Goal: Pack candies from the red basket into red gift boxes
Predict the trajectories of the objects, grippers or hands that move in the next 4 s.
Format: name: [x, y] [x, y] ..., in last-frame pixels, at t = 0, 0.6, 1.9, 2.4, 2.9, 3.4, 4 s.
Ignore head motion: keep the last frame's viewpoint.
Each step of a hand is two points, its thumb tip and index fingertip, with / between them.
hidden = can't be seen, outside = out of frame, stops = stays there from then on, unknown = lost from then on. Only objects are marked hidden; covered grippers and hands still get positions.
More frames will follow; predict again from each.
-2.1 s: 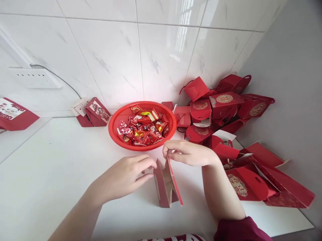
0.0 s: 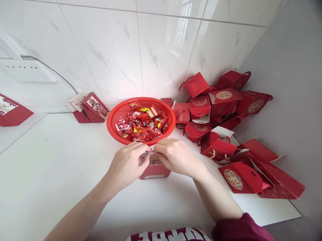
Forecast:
red gift box with white lining: [155, 167] [151, 162] [145, 159] [143, 160] [140, 164] stops
red snack packet with white label: hidden hidden hidden [145, 114] [150, 104] [134, 122] [147, 131]
left hand: [147, 155]/[152, 154] [132, 155]/[146, 153] [139, 146]/[148, 151] [138, 147]/[147, 151] [129, 135]/[141, 137] [128, 127]/[134, 125] [140, 136]/[122, 150]
right hand: [160, 152]/[159, 158] [169, 148]/[159, 150] [164, 113]/[160, 112] [146, 111]/[149, 109] [158, 108]/[154, 105] [153, 134]/[148, 127] [147, 132]/[143, 130]

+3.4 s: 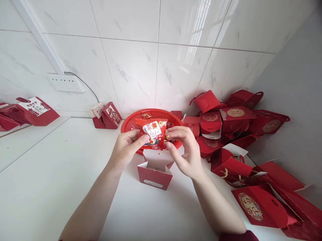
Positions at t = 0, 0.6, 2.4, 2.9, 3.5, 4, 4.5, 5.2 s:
red gift box with white lining: [155, 171] [155, 171] [159, 175] [161, 174] [160, 172] [161, 171] stops
red snack packet with white label: [153, 132] [164, 141] hidden hidden hidden hidden hidden hidden
left hand: [148, 135]/[151, 134] [156, 145]/[139, 156] [155, 161]/[166, 158] [155, 160]/[166, 159] [155, 156]/[161, 160] [154, 162]/[153, 173] [142, 154]/[142, 147] [143, 154]/[145, 153]

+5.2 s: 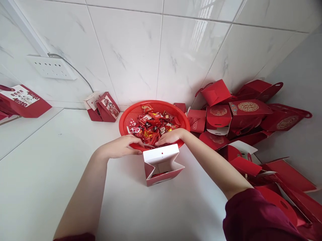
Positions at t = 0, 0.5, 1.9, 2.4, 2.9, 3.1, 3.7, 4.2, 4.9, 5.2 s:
red and white candy bar: hidden hidden hidden hidden hidden [148, 129] [166, 139] [164, 149] [161, 146] [162, 148]
left hand: [143, 152]/[145, 150] [144, 152]/[146, 149] [144, 152]/[145, 150] [144, 152]/[145, 151] [143, 152]/[145, 151] [144, 153]/[146, 151] [149, 136]/[148, 137] [158, 144]/[145, 157] [156, 144]/[149, 155] [157, 144]/[151, 155]
right hand: [158, 147]/[158, 150] [158, 139]/[155, 140] [145, 133]/[147, 138] [158, 142]/[156, 137] [155, 132]/[147, 130] [151, 133]/[148, 132] [169, 142]/[169, 134] [168, 155]/[167, 149] [167, 153]/[166, 145] [169, 154]/[167, 147]

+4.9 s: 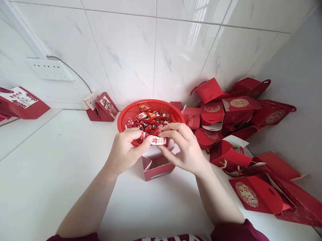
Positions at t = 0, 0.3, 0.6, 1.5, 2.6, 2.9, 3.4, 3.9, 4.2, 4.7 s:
red and white candy bar: [156, 140] [156, 141] [156, 142] [158, 142] [160, 150] [163, 151] [159, 162] hidden hidden hidden
left hand: [151, 138]/[145, 148] [152, 138]/[147, 148] [152, 138]/[148, 147] [153, 138]/[142, 149] [157, 155]/[162, 155] [152, 158]/[155, 159] [153, 166]/[161, 152] [143, 140]/[147, 135] [133, 143]/[135, 145] [134, 143]/[137, 149]
right hand: [161, 146]/[160, 138] [163, 146]/[161, 140] [163, 147]/[161, 141] [164, 147]/[162, 142] [166, 155]/[163, 153] [168, 155]/[165, 153] [168, 156]/[167, 154] [177, 128]/[175, 131] [167, 129]/[170, 133] [158, 135]/[167, 139]

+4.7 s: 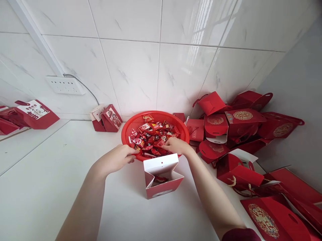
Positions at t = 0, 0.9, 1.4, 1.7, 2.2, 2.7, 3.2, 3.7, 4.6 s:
left hand: [139, 156]/[141, 162] [145, 159]/[144, 162] [144, 159]/[144, 160] [139, 158]/[136, 146] [139, 160]/[130, 144] [141, 159]/[133, 144] [140, 159]/[132, 141] stops
right hand: [162, 147]/[172, 151] [166, 136]/[172, 144] [168, 135]/[170, 144] [159, 139]/[160, 143] [134, 145]/[140, 148] [152, 135]/[148, 130] [151, 146]/[150, 145] [139, 149]/[143, 153] [144, 146]/[137, 139]

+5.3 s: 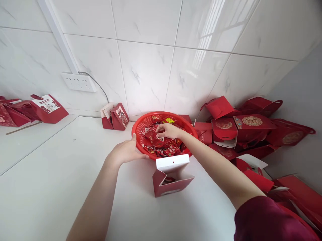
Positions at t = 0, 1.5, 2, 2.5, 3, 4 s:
red gift box with white lining: [172, 177] [175, 176] [175, 175] [179, 180] [175, 180] [171, 174]
flat red candy packet: [157, 136] [203, 153] [173, 170] hidden hidden hidden
left hand: [152, 157]/[142, 139] [175, 188]/[180, 170] [174, 186]/[181, 168] [175, 195]/[180, 153] [174, 171]/[171, 174] [172, 166]/[156, 169]
right hand: [156, 136]/[157, 134] [207, 158]/[208, 151] [193, 166]/[186, 162] [200, 194]/[191, 154] [194, 171]/[181, 166] [184, 165]/[183, 172]

